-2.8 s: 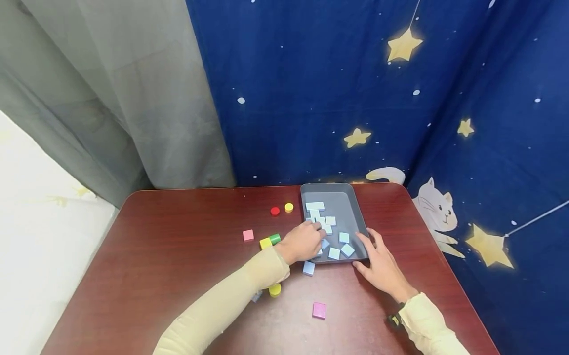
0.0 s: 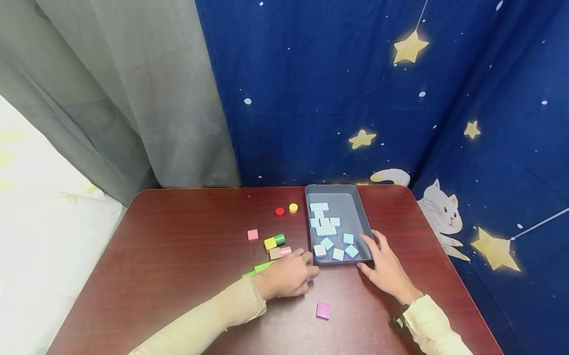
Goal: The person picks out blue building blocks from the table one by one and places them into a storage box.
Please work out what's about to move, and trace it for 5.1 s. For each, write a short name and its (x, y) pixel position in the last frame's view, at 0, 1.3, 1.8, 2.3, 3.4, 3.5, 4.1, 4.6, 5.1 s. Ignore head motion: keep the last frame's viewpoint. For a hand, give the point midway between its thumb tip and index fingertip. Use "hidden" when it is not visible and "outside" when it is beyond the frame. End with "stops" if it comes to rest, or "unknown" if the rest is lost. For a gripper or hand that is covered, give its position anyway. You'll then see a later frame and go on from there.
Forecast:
blue square block: hidden (330, 245) (331, 243) (338, 242) (343, 245) (343, 245) (343, 245) (342, 244) (337, 240)
left hand: (305, 279) (324, 261) (327, 256) (332, 252) (336, 245) (337, 244) (339, 244) (338, 242) (328, 240)

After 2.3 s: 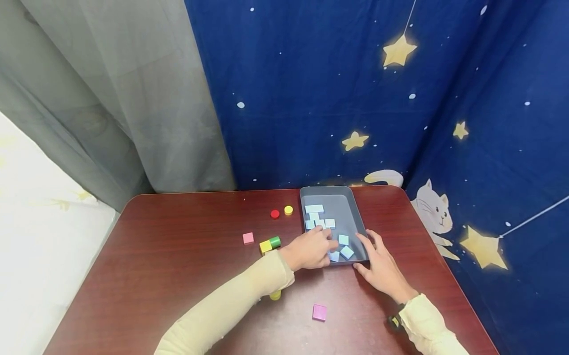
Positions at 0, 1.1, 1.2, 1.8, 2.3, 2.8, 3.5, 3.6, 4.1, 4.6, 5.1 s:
left hand: (327, 253) (331, 246) (332, 245) (334, 245) (333, 243) (323, 241) (295, 251) (291, 254) (268, 270) (257, 292) (258, 299)

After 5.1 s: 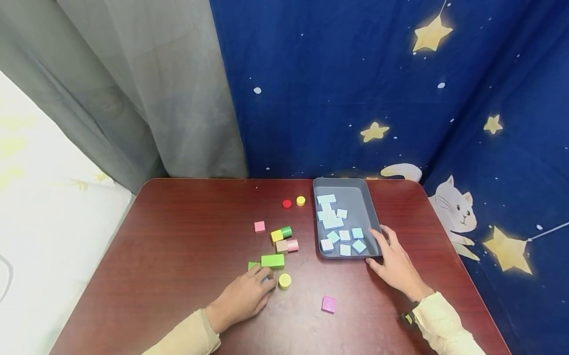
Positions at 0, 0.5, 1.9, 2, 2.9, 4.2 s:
blue square block: (266, 281) (269, 270) (329, 227) (332, 225) (339, 223) hidden
left hand: (267, 289) (270, 280) (326, 238) (328, 236) (334, 233) (330, 228)

